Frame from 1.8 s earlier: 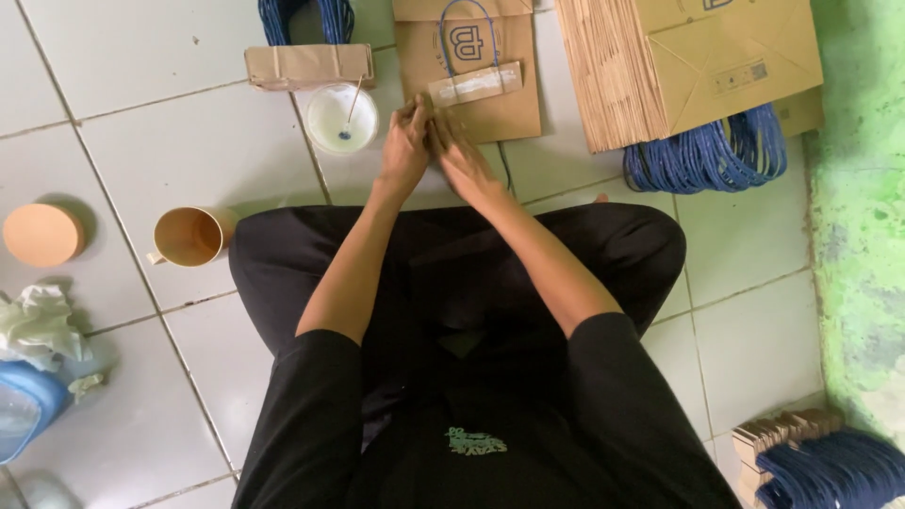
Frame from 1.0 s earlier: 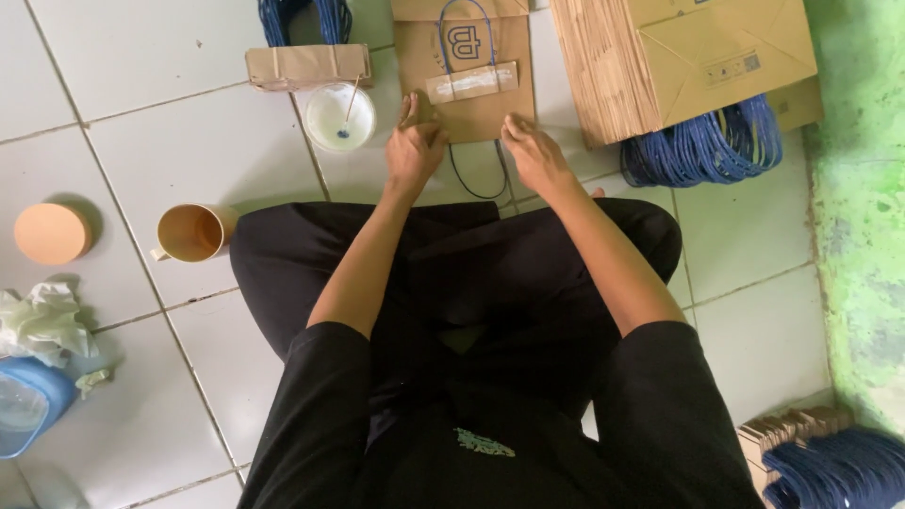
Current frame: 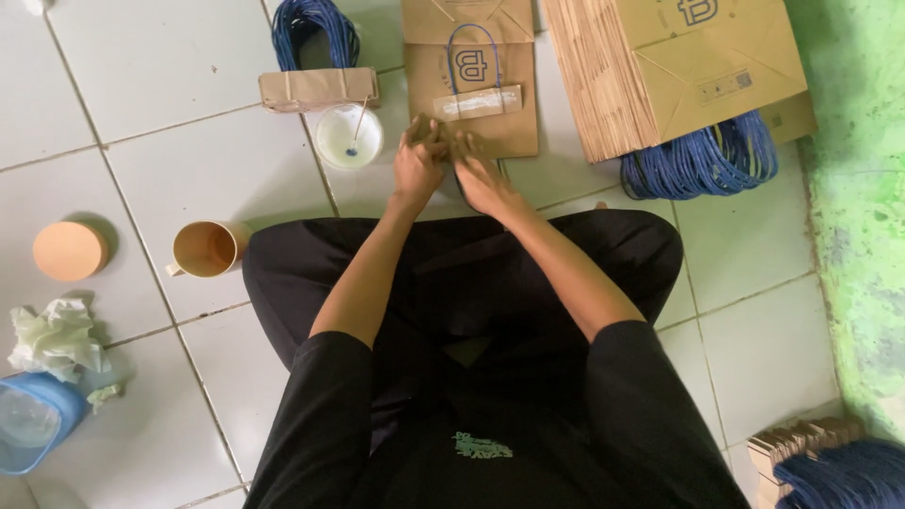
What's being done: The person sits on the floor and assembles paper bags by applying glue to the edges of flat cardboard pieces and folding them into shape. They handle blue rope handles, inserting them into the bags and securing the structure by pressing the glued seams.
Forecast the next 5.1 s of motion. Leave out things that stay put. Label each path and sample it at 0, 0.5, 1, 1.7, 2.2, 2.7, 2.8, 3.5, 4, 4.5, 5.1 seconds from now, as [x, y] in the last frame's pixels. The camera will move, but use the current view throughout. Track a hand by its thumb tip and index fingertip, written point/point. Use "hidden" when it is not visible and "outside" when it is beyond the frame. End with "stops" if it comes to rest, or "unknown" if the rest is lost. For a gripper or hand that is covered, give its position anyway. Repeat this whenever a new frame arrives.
brown paper bag with logo: [470, 65] [469, 69] [466, 64] [474, 56] [524, 42] [496, 47] [496, 47] [496, 47] [491, 52] [486, 50] [470, 21]
blue rope handle with cardboard strip: [475, 83] [475, 83] [475, 83] [479, 69] [479, 20] [511, 116] [519, 141] [504, 159] [599, 23] [613, 16] [670, 63]
left hand: [441, 150]/[449, 146] [427, 146]/[440, 141] [449, 152]/[438, 131] [454, 115]/[441, 96] [448, 79]/[427, 58] [491, 148]/[489, 124] [498, 170]/[504, 139] [481, 162]/[491, 75] [480, 153]/[499, 143] [496, 143]/[515, 136] [438, 75]/[450, 42]
right hand: [471, 175]/[453, 143] [440, 176]/[427, 153] [517, 164]/[519, 142] [531, 112]/[546, 125] [517, 83]/[539, 59] [548, 80]/[546, 64] [528, 102]/[508, 82] [500, 139]/[505, 135] [589, 50]/[597, 50] [605, 42]/[603, 41] [673, 105]/[683, 88]

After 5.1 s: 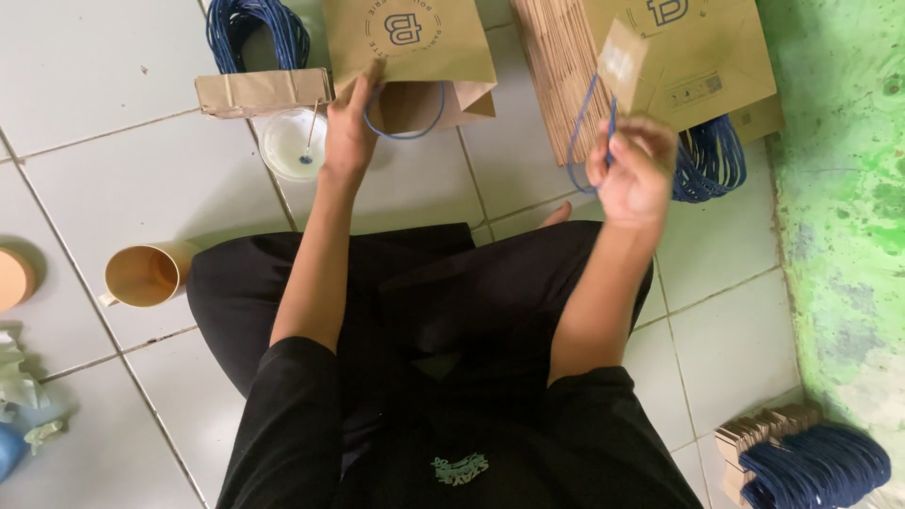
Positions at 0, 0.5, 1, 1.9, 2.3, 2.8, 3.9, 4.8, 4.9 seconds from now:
blue rope handle with cardboard strip: [605, 96] [476, 185] [445, 146] [437, 137] [433, 145] [437, 156] stops
left hand: [372, 93]/[379, 59] [375, 73]/[363, 46] [379, 72]/[372, 57] [391, 103]/[396, 98] [386, 112]/[393, 114] [381, 117]/[387, 116] [376, 129]/[387, 121] stops
right hand: [611, 140]/[619, 125] [500, 224]/[495, 219] [458, 179]/[451, 180] [419, 158]/[423, 172] [424, 172]/[431, 172] [452, 148]/[461, 152] [452, 142]/[455, 150] stops

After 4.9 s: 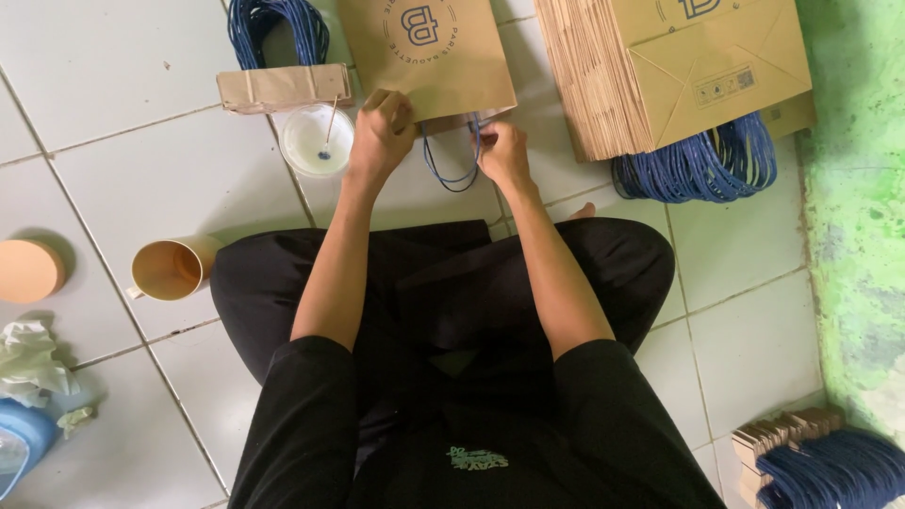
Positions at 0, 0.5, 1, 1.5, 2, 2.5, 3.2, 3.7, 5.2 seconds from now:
blue rope handle with cardboard strip: [452, 154] [451, 154] [449, 159] [446, 156] [442, 152] [446, 153] [447, 156] [447, 157] [434, 171]
left hand: [400, 122]/[407, 112] [398, 115]/[407, 108] [397, 119]/[405, 111] [396, 121]/[407, 117] [393, 126]/[405, 117] [393, 126]/[405, 118] [403, 128]/[408, 131] [405, 132]/[410, 137] [421, 146]/[411, 129]
right hand: [472, 138]/[472, 142] [444, 197]/[449, 181] [449, 204]/[453, 184] [465, 137]/[467, 142] [466, 132]/[467, 141] [470, 134]/[471, 140] [476, 131]/[472, 138] [476, 144]/[473, 135] [439, 209]/[443, 203]

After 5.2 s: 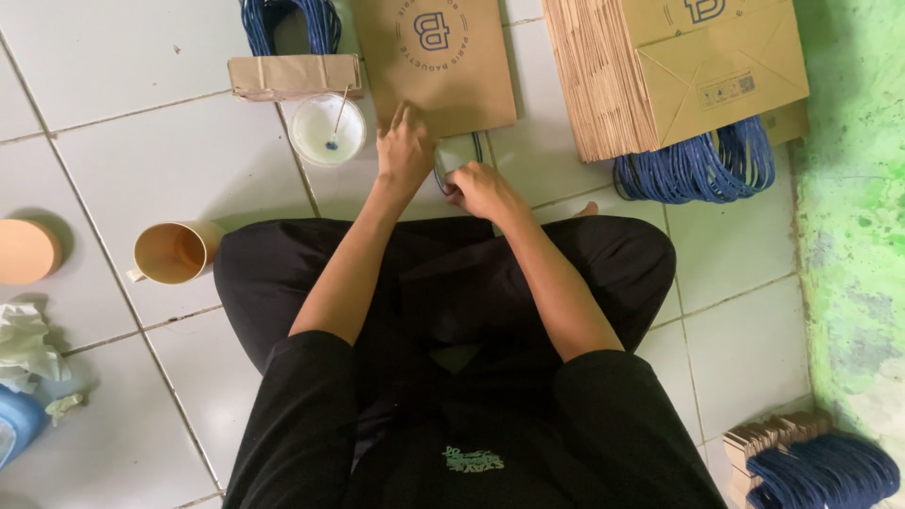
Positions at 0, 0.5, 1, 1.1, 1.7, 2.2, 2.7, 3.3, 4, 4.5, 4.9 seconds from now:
blue rope handle with cardboard strip: [460, 158] [430, 201] [430, 201] [430, 201] [430, 201] [430, 201] [430, 201] hidden hidden hidden hidden
left hand: [431, 142]/[422, 125] [410, 162]/[424, 139] [413, 151]/[416, 117] [410, 150]/[413, 116] [400, 127]/[408, 116] [404, 124]/[397, 133] [397, 137]/[414, 105] [412, 129]/[415, 104] [391, 146]/[403, 123] [404, 133]/[411, 113] [401, 139]/[411, 116]
right hand: [449, 204]/[452, 198] [435, 157]/[419, 130] [436, 150]/[421, 125] [438, 150]/[422, 126] [463, 139]/[473, 105] [479, 116]/[485, 99] [449, 139]/[427, 112] [431, 135]/[418, 107] [433, 145]/[416, 118] [431, 147]/[402, 120] [428, 129]/[420, 114]

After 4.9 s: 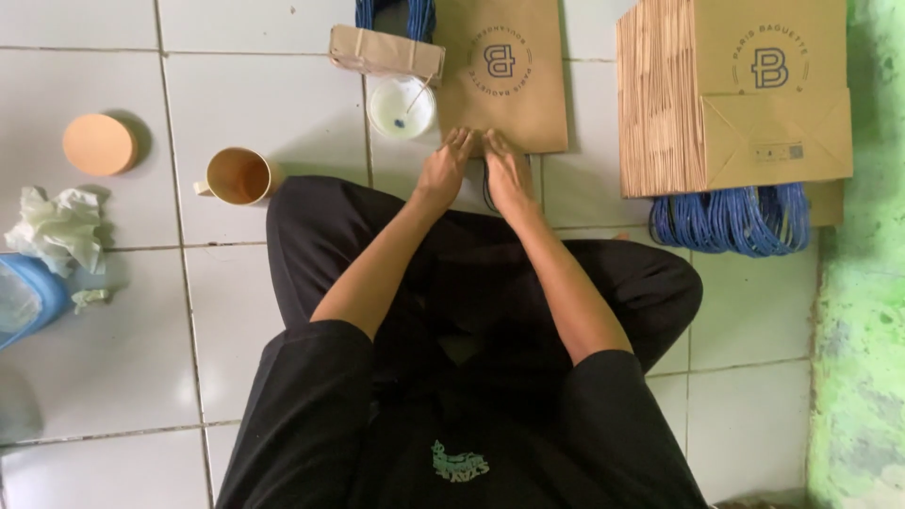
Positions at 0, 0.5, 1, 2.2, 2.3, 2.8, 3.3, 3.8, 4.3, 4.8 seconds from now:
left hand: [456, 154]/[472, 135] [479, 164]/[487, 141] [474, 169]/[487, 144] [503, 170]/[518, 146] [498, 173]/[515, 148] [493, 174]/[512, 146] [479, 181]/[507, 150] [492, 179]/[511, 150] [485, 182]/[490, 142] [491, 181]/[502, 149]
right hand: [487, 148]/[482, 134] [501, 159]/[487, 136] [510, 166]/[499, 151] [525, 175]/[520, 144] [522, 167]/[518, 135] [510, 181]/[509, 157] [514, 157]/[518, 134] [507, 176]/[507, 156] [523, 169]/[528, 146] [512, 165]/[512, 141]

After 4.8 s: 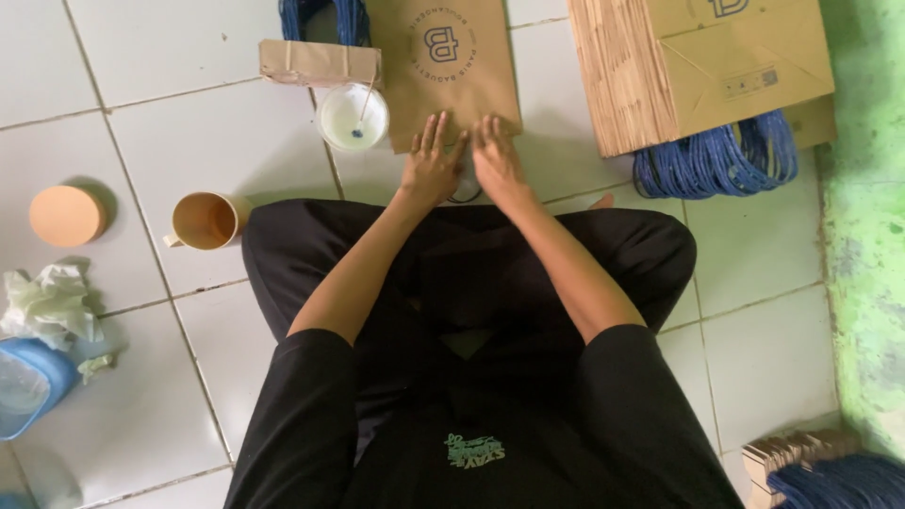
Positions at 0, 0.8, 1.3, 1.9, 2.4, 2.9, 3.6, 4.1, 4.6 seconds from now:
brown paper bag with logo: [441, 45] [433, 54] [440, 58] [483, 54] [531, 93] [574, 127] [715, 129] [768, 63] outside
blue rope handle with cardboard strip: hidden hidden [457, 187] [496, 195] [608, 187] [777, 175] outside hidden hidden
left hand: [463, 170]/[468, 136] [455, 169]/[441, 133] [442, 161]/[426, 140] [447, 149]/[450, 139] [336, 102]/[401, 65] [468, 155]/[447, 121] [521, 110]/[530, 86] [663, 104]/[650, 86] [728, 37]/outside
right hand: [480, 150]/[475, 125] [488, 155]/[493, 126] [489, 126]/[525, 110] [530, 128]/[545, 84] [673, 143]/[643, 149] [640, 225]/[634, 236] outside/[880, 132] outside [865, 33]/outside

